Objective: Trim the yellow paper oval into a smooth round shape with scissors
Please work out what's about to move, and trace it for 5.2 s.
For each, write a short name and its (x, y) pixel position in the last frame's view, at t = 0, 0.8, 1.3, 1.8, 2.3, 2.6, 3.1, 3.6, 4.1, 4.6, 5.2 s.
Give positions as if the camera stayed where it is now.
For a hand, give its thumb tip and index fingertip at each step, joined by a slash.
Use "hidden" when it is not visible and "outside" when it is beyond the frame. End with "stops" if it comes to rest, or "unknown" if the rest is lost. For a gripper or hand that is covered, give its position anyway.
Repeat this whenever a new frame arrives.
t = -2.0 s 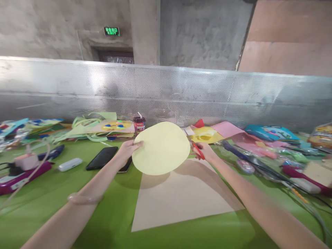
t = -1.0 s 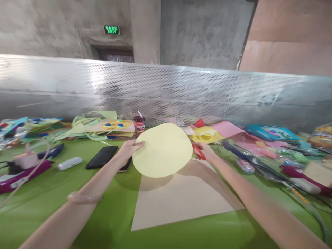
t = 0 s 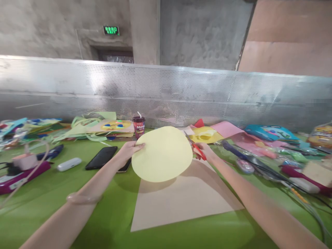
yellow paper oval: (162, 154) (163, 156) (163, 156) (162, 155) (162, 157) (162, 157) (162, 158) (162, 158) (161, 158) (161, 158) (153, 141)
red-handled scissors: (197, 150) (198, 151) (198, 151) (197, 150) (198, 151) (198, 151) (198, 152) (198, 152) (197, 152) (198, 150) (202, 143)
left hand: (147, 145)/(147, 147) (148, 146)/(148, 148) (148, 146)/(148, 148) (147, 146)/(147, 147) (147, 146)/(147, 148) (147, 146)/(147, 149) (147, 147)/(147, 149) (147, 146)/(147, 149) (146, 147)/(147, 149) (146, 146)/(147, 149) (138, 141)/(139, 140)
right hand: (192, 150)/(193, 152) (193, 152)/(194, 153) (194, 152)/(194, 153) (191, 151)/(193, 153) (193, 151)/(195, 153) (194, 152)/(194, 153) (194, 153)/(194, 154) (193, 152)/(194, 154) (192, 152)/(194, 154) (193, 151)/(196, 152) (198, 143)/(203, 147)

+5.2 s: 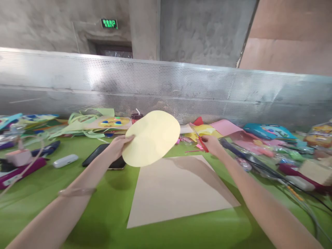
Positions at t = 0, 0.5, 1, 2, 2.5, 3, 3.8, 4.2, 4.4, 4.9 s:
yellow paper oval: (151, 138) (165, 191) (177, 187) (178, 183) (178, 180) (176, 185) (168, 239) (155, 246) outside outside
red-handled scissors: (201, 140) (212, 142) (224, 166) (207, 200) (247, 202) (241, 246) outside outside outside outside
left hand: (137, 138)/(137, 138) (156, 160)/(155, 164) (158, 167)/(157, 154) (161, 174)/(165, 164) (161, 208)/(169, 178) (154, 224)/(170, 203) outside/(143, 239) outside outside outside
right hand: (197, 141)/(202, 145) (215, 149)/(214, 150) (227, 170)/(226, 168) (218, 201)/(209, 196) (240, 205)/(237, 196) (226, 242)/(226, 232) outside outside outside outside

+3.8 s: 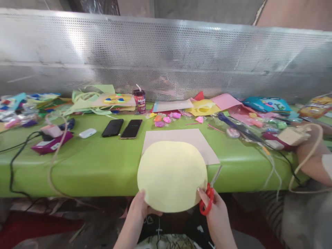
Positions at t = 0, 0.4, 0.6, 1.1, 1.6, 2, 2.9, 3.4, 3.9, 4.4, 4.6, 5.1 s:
yellow paper oval: (172, 176) (165, 179) (161, 181) (147, 191) (147, 156) (160, 138) (157, 140) stops
red-handled scissors: (210, 192) (215, 199) (218, 200) (218, 215) (215, 170) (203, 143) (197, 144) (193, 145) stops
left hand: (154, 186)/(156, 178) (143, 190)/(146, 183) (135, 193)/(139, 184) (115, 206)/(116, 196) (125, 164)/(127, 161) (141, 140)/(142, 140) (139, 140)/(140, 143) stops
right hand: (199, 188)/(199, 188) (204, 194)/(207, 200) (207, 198)/(211, 201) (210, 218)/(211, 215) (207, 172)/(208, 169) (196, 139)/(197, 142) (190, 141)/(193, 147) (185, 139)/(187, 147) (185, 141)/(186, 147) (185, 140)/(188, 147) (185, 141)/(187, 147) (186, 142)/(186, 147)

